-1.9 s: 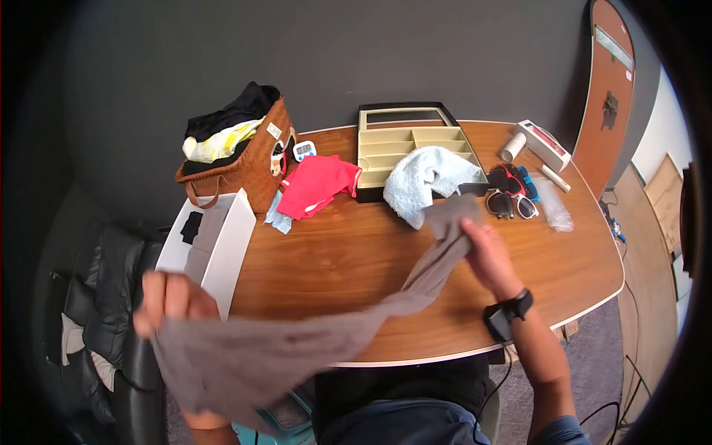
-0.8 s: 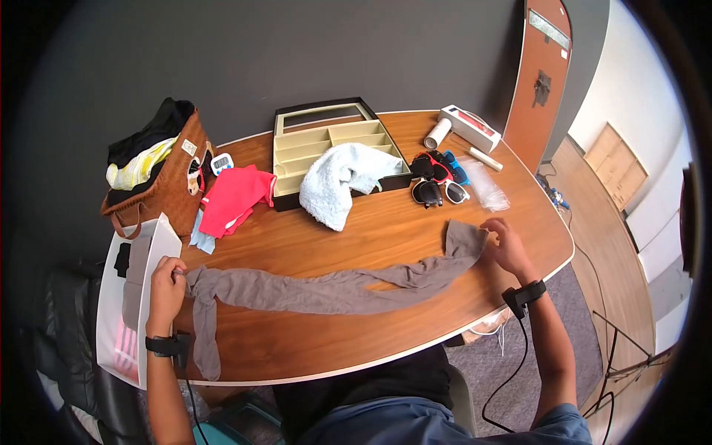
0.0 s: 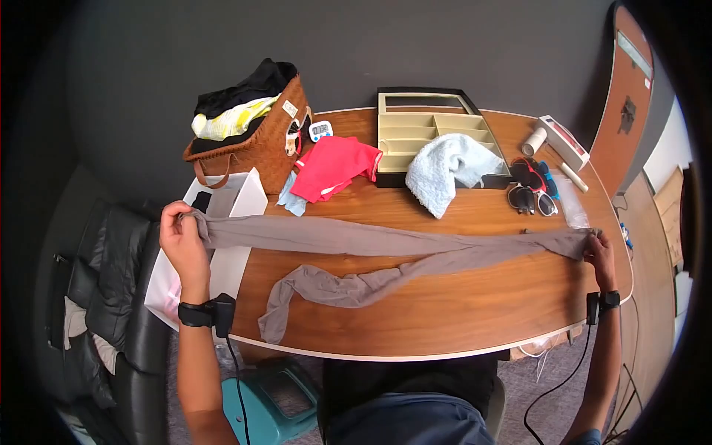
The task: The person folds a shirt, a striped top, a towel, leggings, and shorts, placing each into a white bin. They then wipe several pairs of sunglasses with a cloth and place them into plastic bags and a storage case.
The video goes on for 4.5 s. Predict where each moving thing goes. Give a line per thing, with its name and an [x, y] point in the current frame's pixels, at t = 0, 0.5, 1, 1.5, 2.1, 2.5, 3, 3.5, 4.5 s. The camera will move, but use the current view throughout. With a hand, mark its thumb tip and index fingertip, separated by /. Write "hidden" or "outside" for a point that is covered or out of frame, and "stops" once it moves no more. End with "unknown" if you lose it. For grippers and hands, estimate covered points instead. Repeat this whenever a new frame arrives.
gray leggings: [389, 243] [439, 278] [466, 250] [470, 249] [477, 250] [477, 250] [475, 256] [465, 247] [434, 303]
left hand: [189, 214]/[189, 210] [295, 299]/[290, 278] [271, 253]/[265, 246] [269, 279]/[265, 275] [299, 246]/[297, 236] [295, 249]/[294, 241] [285, 229]/[284, 227] [298, 306]/[299, 292] [269, 272]/[269, 265]
right hand: [592, 235]/[589, 237] [607, 248]/[603, 244] [603, 268]/[608, 264] [610, 285]/[607, 280] [599, 279]/[599, 263] [595, 286]/[595, 280] [610, 236]/[609, 236] [590, 294]/[586, 278] [579, 289]/[580, 286]

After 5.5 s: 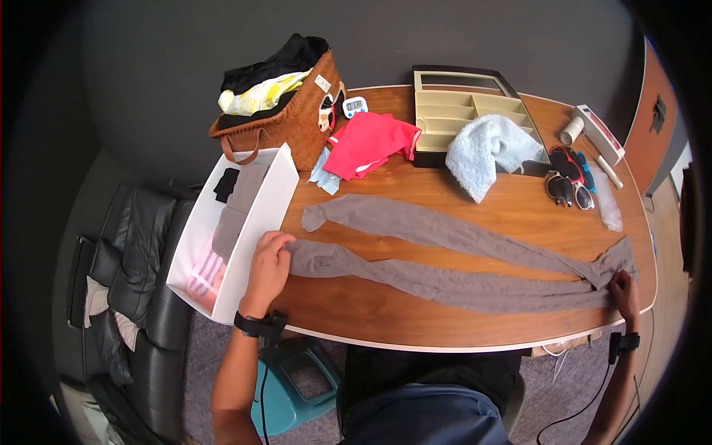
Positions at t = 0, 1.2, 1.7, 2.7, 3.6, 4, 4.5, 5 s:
gray leggings: [462, 289] [503, 285] [504, 286] [476, 279] [505, 277] [519, 275] [508, 276] [504, 276]
left hand: [286, 253]/[293, 245] [303, 251]/[303, 241] [328, 212]/[329, 204] [317, 190]/[308, 188] [306, 202]/[305, 195] [278, 193]/[277, 190] [279, 241]/[284, 236] [293, 210]/[289, 201]
right hand: [614, 284]/[617, 286] [629, 276]/[631, 262] [631, 259]/[631, 249] [639, 246]/[639, 248] [644, 246]/[641, 247] [660, 250]/[658, 250] [647, 270]/[646, 272] [649, 223]/[647, 220]

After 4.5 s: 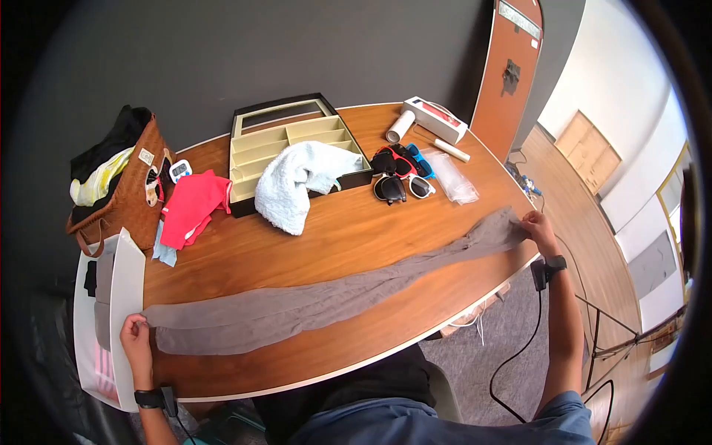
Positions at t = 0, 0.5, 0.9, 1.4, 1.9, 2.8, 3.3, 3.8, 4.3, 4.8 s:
gray leggings: [345, 295] [346, 294] [352, 289] [359, 307] [366, 302] [384, 293] [387, 293] [386, 285] [359, 291] [333, 299]
left hand: [143, 323]/[145, 317] [146, 291]/[141, 282] [238, 341]/[238, 334] [206, 343]/[207, 334] [356, 252]/[353, 244] [348, 227]/[342, 226] [340, 220]/[334, 217] [324, 285]/[338, 271] [289, 291]/[294, 278] [180, 310]/[178, 298]
right hand: [524, 221]/[523, 222] [511, 179]/[507, 177] [499, 223]/[497, 219] [513, 236]/[510, 230] [472, 249]/[472, 242] [486, 206]/[487, 188] [509, 213]/[510, 208] [513, 238]/[517, 233] [523, 227]/[526, 219] [530, 230]/[529, 219]

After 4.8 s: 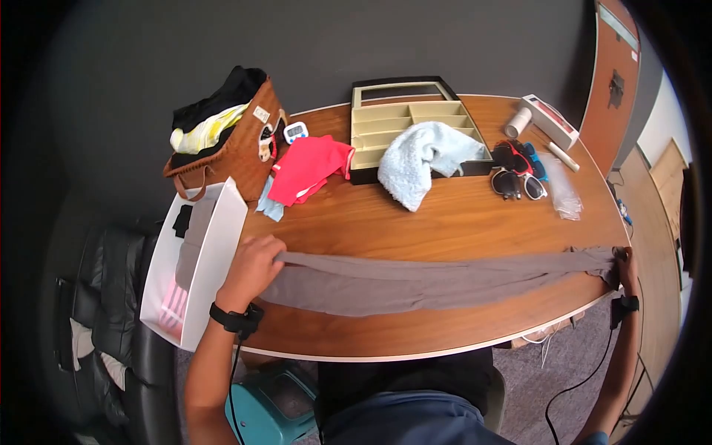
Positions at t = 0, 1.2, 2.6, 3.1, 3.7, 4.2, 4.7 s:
gray leggings: [434, 283] [441, 276] [362, 282] [376, 280] [378, 292] [363, 298] [301, 292]
left hand: [279, 264]/[281, 252] [246, 258]/[242, 254] [281, 266]/[277, 267] [283, 274]/[281, 264] [336, 280]/[339, 274] [350, 288]/[352, 275] [292, 286]/[290, 273]
right hand: [619, 258]/[621, 246] [639, 252]/[639, 244] [459, 247]/[464, 216] [505, 242]/[505, 220] [431, 255]/[441, 228] [391, 282]/[387, 250] [367, 303]/[356, 289]

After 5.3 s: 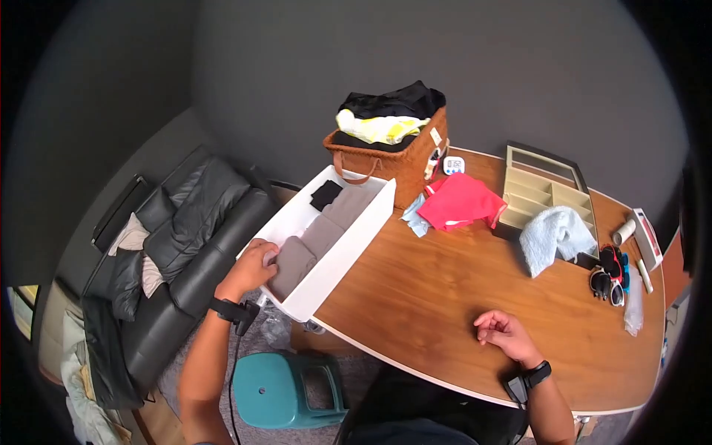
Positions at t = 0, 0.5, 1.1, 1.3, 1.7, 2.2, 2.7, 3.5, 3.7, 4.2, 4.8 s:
light blue towel: [554, 235] [554, 235] [566, 231] [532, 264] [513, 293] [514, 315] [535, 277] [516, 301] [501, 314] stops
left hand: [275, 268]/[277, 251] [435, 262]/[436, 255] [561, 218]/[567, 208] [565, 237]/[571, 224] [483, 251]/[497, 246] [470, 307]/[480, 261] [477, 254]/[481, 237] [476, 238]/[474, 230] [468, 281]/[466, 260] [462, 276]/[458, 261] [458, 284]/[449, 272]
right hand: [482, 335]/[478, 325] [511, 324]/[503, 322] [580, 274]/[574, 269] [580, 273]/[567, 263] [577, 285]/[572, 272] [580, 302]/[584, 279] [609, 296]/[617, 271] [593, 283]/[591, 284] [558, 311]/[568, 294] [556, 329]/[569, 310] [565, 315]/[570, 302]

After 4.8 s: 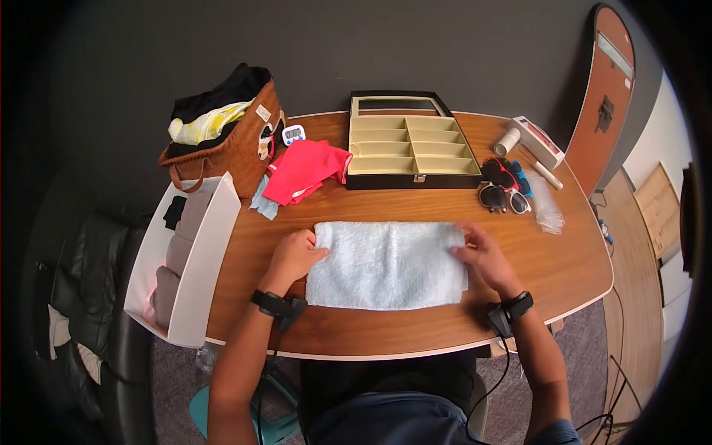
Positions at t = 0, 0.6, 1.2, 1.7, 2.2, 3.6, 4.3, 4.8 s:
light blue towel: [387, 264] [387, 256] [387, 257] [366, 253] [404, 259] [154, 288] stops
red shorts: [305, 169] [305, 169] [305, 169] [305, 169] [305, 169] [305, 169] [312, 161] [329, 211]
left hand: [325, 252]/[312, 244] [324, 242]/[316, 227] [324, 247]/[305, 228] [324, 225]/[311, 203] [398, 233]/[383, 217] [147, 303]/[113, 274] [298, 180]/[294, 175] [332, 118]/[329, 115]
right hand: [457, 244]/[458, 229] [452, 255]/[453, 229] [451, 257]/[452, 233] [392, 291]/[380, 269] [439, 235]/[438, 228] [438, 246]/[438, 230] [434, 245]/[427, 247] [418, 270]/[417, 223]

